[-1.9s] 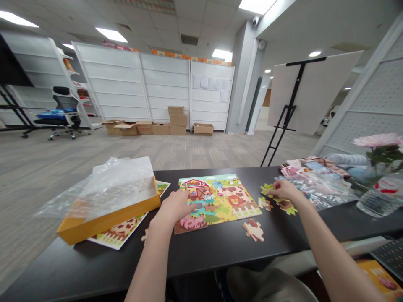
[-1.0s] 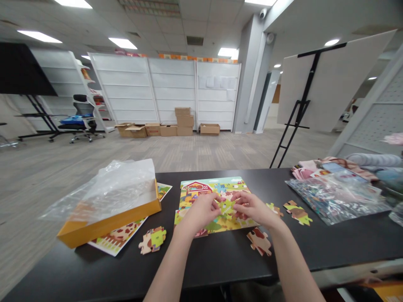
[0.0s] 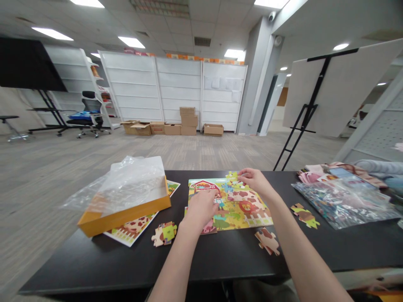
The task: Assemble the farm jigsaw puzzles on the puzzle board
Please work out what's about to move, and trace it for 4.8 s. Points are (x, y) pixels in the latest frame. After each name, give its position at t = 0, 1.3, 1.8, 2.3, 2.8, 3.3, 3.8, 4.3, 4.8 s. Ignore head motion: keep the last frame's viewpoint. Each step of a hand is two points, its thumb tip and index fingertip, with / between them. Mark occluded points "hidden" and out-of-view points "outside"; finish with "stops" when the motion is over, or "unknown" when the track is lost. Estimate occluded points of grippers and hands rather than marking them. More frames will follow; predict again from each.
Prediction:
green meadow puzzle piece: (234, 179) (229, 189) stops
green and brown fence puzzle piece: (282, 212) (282, 212) (282, 212) (280, 210) (279, 211) (272, 208) (243, 204) (241, 208) (239, 215)
left hand: (216, 203)/(217, 197) (227, 211)/(221, 206) (226, 212)/(221, 206) (226, 212)/(219, 205) (224, 212)/(220, 205) (229, 209)/(228, 205) (238, 214)/(240, 208) (235, 209)/(232, 204) (236, 224)/(240, 203)
right hand: (235, 179)/(239, 178) (229, 188)/(227, 188) (236, 185)/(233, 181) (284, 219)/(280, 208) (285, 219)/(284, 212) (273, 202)/(269, 200) (249, 206)/(246, 206) (250, 208)/(248, 206) (245, 211)/(246, 211)

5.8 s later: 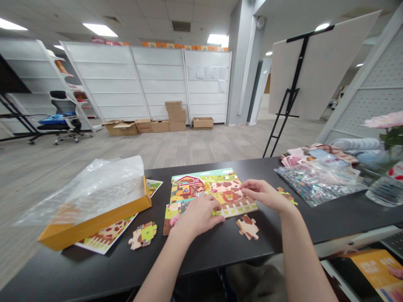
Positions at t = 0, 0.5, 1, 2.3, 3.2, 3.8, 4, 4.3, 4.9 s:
cow-spotted puzzle piece: (247, 227) (247, 227) (247, 227) (250, 228) (242, 234) (234, 206) (230, 196) (230, 190) (231, 193)
left hand: (224, 219)/(220, 212) (233, 218)/(227, 207) (231, 217)/(227, 206) (257, 242)/(251, 226) (250, 257)/(243, 230) (229, 205)/(230, 202) (225, 196)/(225, 193) (219, 199)/(224, 193) (232, 216)/(230, 202)
right hand: (241, 191)/(240, 192) (245, 190)/(244, 192) (255, 189)/(254, 191) (261, 202)/(263, 201) (256, 201)/(258, 201) (245, 197)/(242, 198) (234, 196)/(232, 194) (235, 187)/(236, 184) (235, 194)/(234, 190)

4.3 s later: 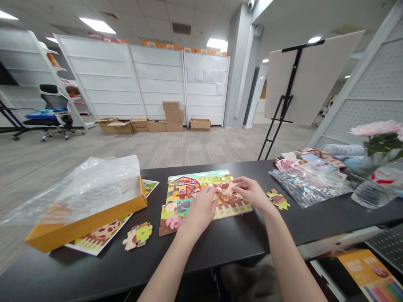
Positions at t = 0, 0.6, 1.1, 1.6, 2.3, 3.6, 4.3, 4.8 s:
brown path and grass puzzle piece: (276, 198) (276, 198) (276, 198) (275, 198) (258, 185) (224, 188) (213, 194) (187, 200)
left hand: (216, 200)/(221, 194) (228, 217)/(226, 203) (228, 217)/(226, 206) (228, 216)/(226, 199) (221, 208)/(221, 201) (174, 231)/(172, 216) (184, 209)/(185, 198) (191, 196)/(194, 195)
right hand: (231, 188)/(232, 185) (231, 195)/(230, 191) (232, 197)/(229, 196) (270, 191)/(275, 191) (257, 185)/(259, 184) (230, 182)/(232, 183) (220, 189)/(224, 187) (202, 198)/(202, 189)

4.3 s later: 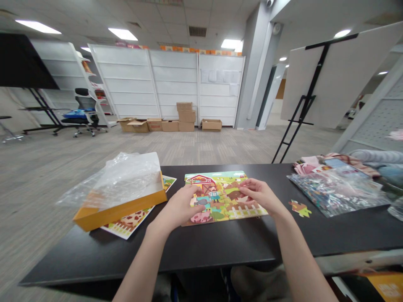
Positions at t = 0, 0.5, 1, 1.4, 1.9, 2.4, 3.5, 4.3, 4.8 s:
brown path and grass puzzle piece: (236, 192) (215, 195) (216, 208) (218, 212) (218, 213) (220, 211) (221, 212) stops
left hand: (202, 206)/(203, 195) (209, 194)/(212, 193) (209, 206)/(213, 207) (211, 211)/(213, 210) (215, 214)/(213, 211) (216, 222)/(210, 220) (218, 222)/(215, 214) (226, 218)/(223, 212) (226, 217)/(223, 213)
right hand: (238, 189)/(241, 188) (221, 196)/(220, 188) (223, 206)/(222, 205) (225, 209)/(224, 208) (226, 209)/(228, 207) (231, 205)/(233, 203) (234, 215)/(229, 208) stops

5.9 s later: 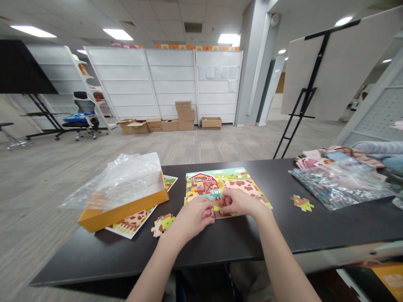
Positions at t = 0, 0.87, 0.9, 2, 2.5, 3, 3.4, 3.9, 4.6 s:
green cow-face puzzle piece: (164, 225) (164, 225) (164, 225) (174, 213) (212, 185) (218, 185) (222, 182) (229, 191) (231, 192)
left hand: (214, 219)/(213, 215) (214, 217)/(211, 222) (214, 217)/(211, 222) (183, 217)/(183, 202) (214, 182)/(210, 187) (216, 185)/(215, 184) (215, 185)/(216, 181) (214, 198)/(219, 196) (225, 202)/(227, 205)
right hand: (224, 214)/(225, 207) (224, 213)/(225, 207) (224, 213)/(225, 207) (222, 200)/(226, 200) (216, 190)/(216, 189) (224, 181)/(225, 182) (228, 183)/(230, 180) (237, 192)/(236, 191) (238, 189)/(237, 189)

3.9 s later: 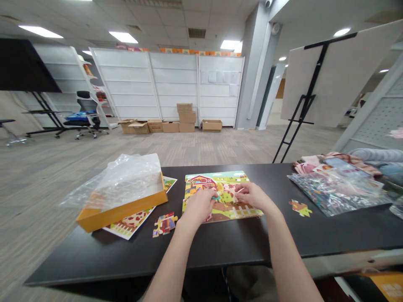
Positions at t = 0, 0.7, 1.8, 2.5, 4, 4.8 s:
red barn puzzle piece: (166, 223) (166, 223) (166, 223) (168, 222) (206, 186) (200, 181)
left hand: (213, 201)/(218, 199) (223, 205)/(225, 208) (226, 221)/(226, 214) (173, 227)/(178, 208) (202, 188)/(207, 182) (198, 185)/(197, 178)
right hand: (235, 196)/(235, 194) (237, 193)/(236, 192) (231, 201)/(232, 202) (228, 193)/(230, 197) (213, 185)/(212, 183) (211, 181)/(210, 181)

